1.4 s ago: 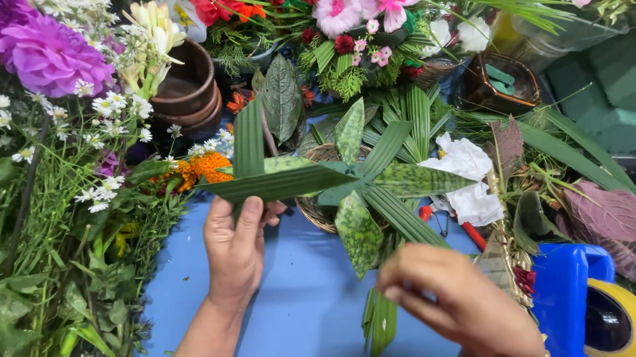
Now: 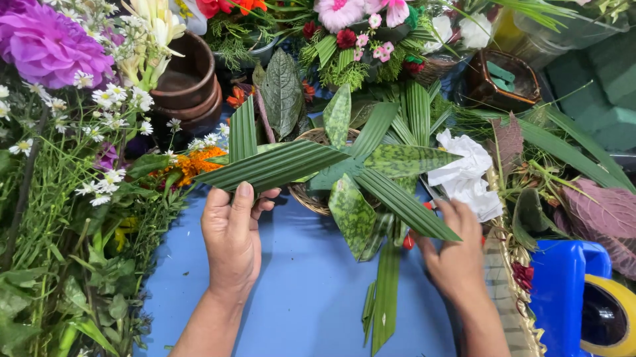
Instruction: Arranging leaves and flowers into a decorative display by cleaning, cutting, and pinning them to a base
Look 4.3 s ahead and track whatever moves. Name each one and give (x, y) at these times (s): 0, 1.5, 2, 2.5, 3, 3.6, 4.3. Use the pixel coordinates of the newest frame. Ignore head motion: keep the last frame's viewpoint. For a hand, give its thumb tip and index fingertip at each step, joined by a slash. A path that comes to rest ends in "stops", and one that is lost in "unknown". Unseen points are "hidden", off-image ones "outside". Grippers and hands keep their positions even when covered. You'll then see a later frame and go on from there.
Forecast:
ribbed palm leaf piece: (273, 167) (280, 170) (285, 173) (291, 177) (302, 180) (305, 171) (304, 174)
ribbed palm leaf piece: (243, 134) (251, 136) (255, 137) (263, 142) (276, 146) (278, 143) (274, 141)
red-handled pruning shears: (425, 223) (425, 223) (433, 233) (448, 213) (482, 235) (520, 225) (479, 262)
left hand: (247, 189)/(250, 193) (254, 189)/(264, 188) (258, 191)/(267, 191) (265, 192)/(275, 193) (274, 196)/(277, 207) (280, 199)/(278, 213) (271, 198)/(275, 203)
right hand: (420, 234)/(440, 199) (441, 212)/(454, 199) (413, 244)/(445, 218) (438, 229)/(455, 214) (468, 227)/(460, 209) (536, 229)/(509, 191) (460, 266)/(454, 224)

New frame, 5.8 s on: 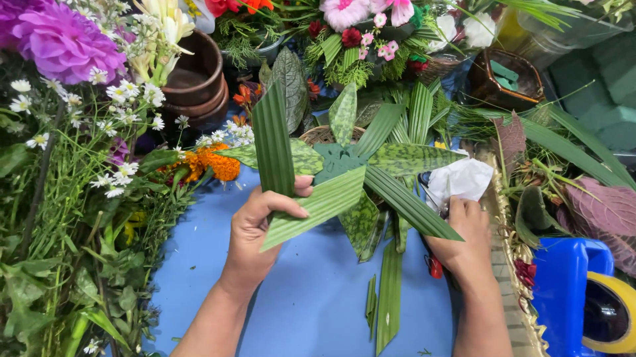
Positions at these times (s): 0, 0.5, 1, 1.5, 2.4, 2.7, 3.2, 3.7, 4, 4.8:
ribbed palm leaf piece: (316, 207) (321, 208) (317, 201) (318, 198) (350, 193) (321, 208) (323, 183) (321, 202) (408, 135) (333, 77)
ribbed palm leaf piece: (273, 144) (273, 141) (271, 138) (271, 140) (290, 147) (279, 146) (265, 141) (293, 156) (290, 177) (361, 228)
red-handled pruning shears: (435, 260) (415, 243) stops
crumpled white tissue: (461, 181) (460, 184) (452, 176) (489, 149) (319, 206) (374, 174) (494, 175) (472, 152) stops
left hand: (306, 217)/(303, 215) (311, 219)/(301, 213) (306, 207)/(297, 206) (303, 206)/(301, 202) (313, 228)/(306, 222) (312, 220)/(308, 216) (300, 201)/(301, 196) (312, 211)/(316, 206) (293, 202)/(241, 155) (318, 231)/(324, 225)
right hand: (421, 222)/(448, 208) (427, 221)/(449, 202) (438, 176)/(460, 174) (497, 162)/(505, 153) (339, 226)/(330, 208) (404, 195)/(397, 176) (512, 179)/(520, 153) (352, 198)/(340, 188) (417, 169)/(408, 162) (348, 116)/(339, 106)

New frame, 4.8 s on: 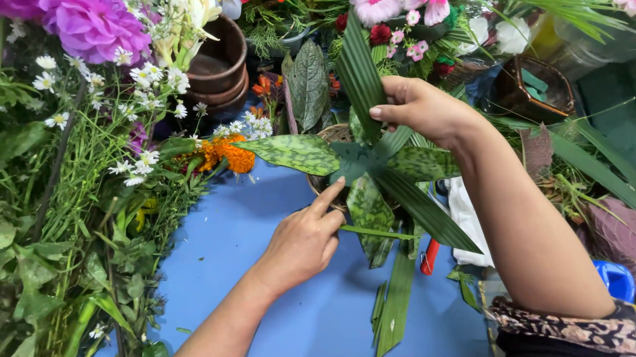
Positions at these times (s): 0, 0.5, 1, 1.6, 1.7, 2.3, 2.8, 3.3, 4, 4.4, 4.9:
ribbed palm leaf piece: (360, 74) (332, 97) (328, 96) (320, 100) (318, 100) (322, 97) (321, 98) (326, 97) (327, 92) (327, 94) (352, 63)
right hand: (371, 116)/(363, 105) (348, 132)/(339, 116) (343, 128)/(335, 114) (345, 138)/(348, 125) (345, 141)/(354, 128) (344, 138)/(354, 129) (346, 141)/(360, 138) (350, 143)/(360, 141) (350, 140)/(357, 134) (351, 141)/(360, 138) (365, 115)/(359, 109)

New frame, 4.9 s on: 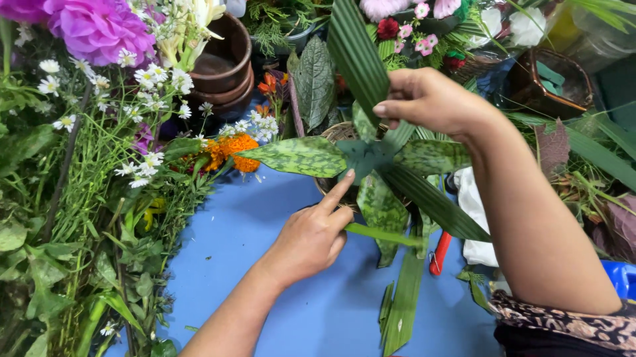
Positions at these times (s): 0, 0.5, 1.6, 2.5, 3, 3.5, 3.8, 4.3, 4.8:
ribbed palm leaf piece: (358, 60) (379, 107) (321, 221) (311, 193) (311, 185) (300, 173) (303, 174) stops
ribbed palm leaf piece: (383, 235) (301, 183) (255, 200) (258, 198) (258, 197) (243, 177) (238, 170) (236, 174) (232, 185)
red-handled pruning shears: (440, 251) (440, 251) (440, 251) (440, 251) (440, 251) (461, 233) (482, 233) (560, 238) (407, 279)
crumpled white tissue: (474, 213) (474, 213) (474, 213) (474, 192) (497, 150) (483, 154) stops
left hand: (338, 231)/(345, 226) (331, 207)/(344, 207) (326, 227)/(331, 224) (326, 212)/(318, 209) (328, 198)/(318, 195) (307, 181)/(298, 164) (310, 183)/(302, 177) (309, 187)/(303, 189) (309, 192)/(304, 181)
right hand: (372, 113)/(365, 106) (418, 172)/(426, 179) (522, 254)/(509, 258) (480, 194)/(485, 183) (483, 200)/(490, 203) (442, 242)/(476, 217) (466, 242)/(487, 223) (531, 241)/(540, 217) (387, 290)/(388, 265)

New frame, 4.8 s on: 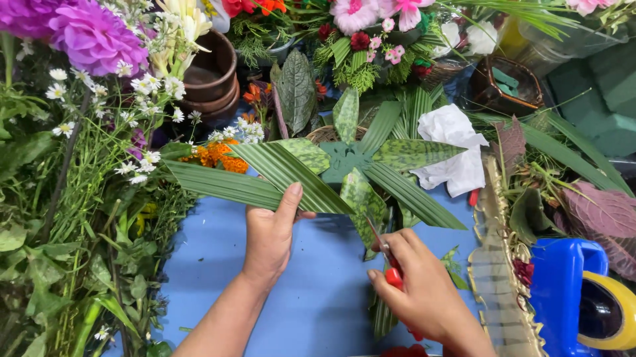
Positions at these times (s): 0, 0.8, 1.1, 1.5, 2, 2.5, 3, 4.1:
ribbed palm leaf piece: (291, 176) (299, 180) (300, 180) (300, 181) (305, 183) (297, 181) stops
ribbed palm leaf piece: (225, 184) (241, 189) (242, 190) (243, 190) (246, 191) (230, 189) stops
red-handled pruning shears: (390, 260) (374, 252) (374, 250) (373, 247) (377, 251) (471, 243) (457, 248) (451, 214)
crumpled white tissue: (452, 149) (452, 149) (452, 149) (452, 149) (452, 149) (452, 149) (452, 149) (440, 136)
left hand: (297, 188)/(292, 179) (313, 196)/(309, 188) (314, 197)/(312, 187) (315, 196)/(315, 195) (319, 201)/(319, 192) (306, 195)/(305, 189) (304, 194)/(303, 185) (302, 193)/(299, 181)
right hand: (373, 274)/(373, 252) (361, 263)/(366, 244) (360, 261)/(364, 244) (362, 257)/(371, 251) (366, 260)/(375, 258) (448, 251)/(449, 233) (437, 237)/(460, 230) (437, 167)/(456, 162)

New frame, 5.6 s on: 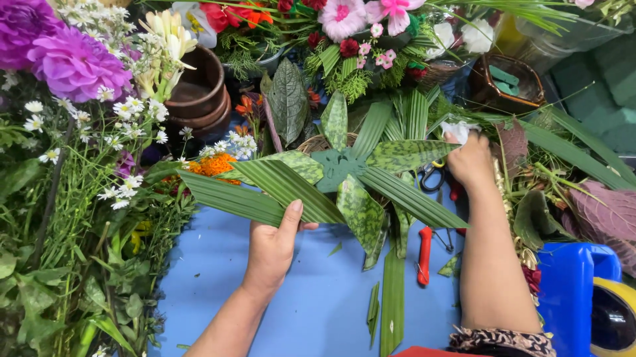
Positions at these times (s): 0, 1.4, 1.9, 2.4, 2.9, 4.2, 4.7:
ribbed palm leaf piece: (290, 190) (321, 216) (400, 102) (420, 92) (411, 94) (298, 134) (300, 131)
ribbed palm leaf piece: (232, 197) (291, 197) (364, 258) (360, 251) (360, 260) (372, 272) (372, 273)
wicker basket with foam and leaves: (338, 170) (338, 170) (336, 173) (334, 183) (335, 192) stops
left hand: (295, 205)/(292, 190) (325, 226)/(345, 251) (319, 241)/(338, 215) (316, 247)/(322, 234) (311, 259)/(317, 247) (323, 245)/(340, 221) (324, 243)/(338, 222)
right hand: (449, 134)/(468, 138) (323, 222)/(322, 211) (406, 115)/(397, 97) (425, 98)/(420, 84) (416, 109)/(409, 89) (312, 160)/(312, 141) (316, 158)/(325, 136)

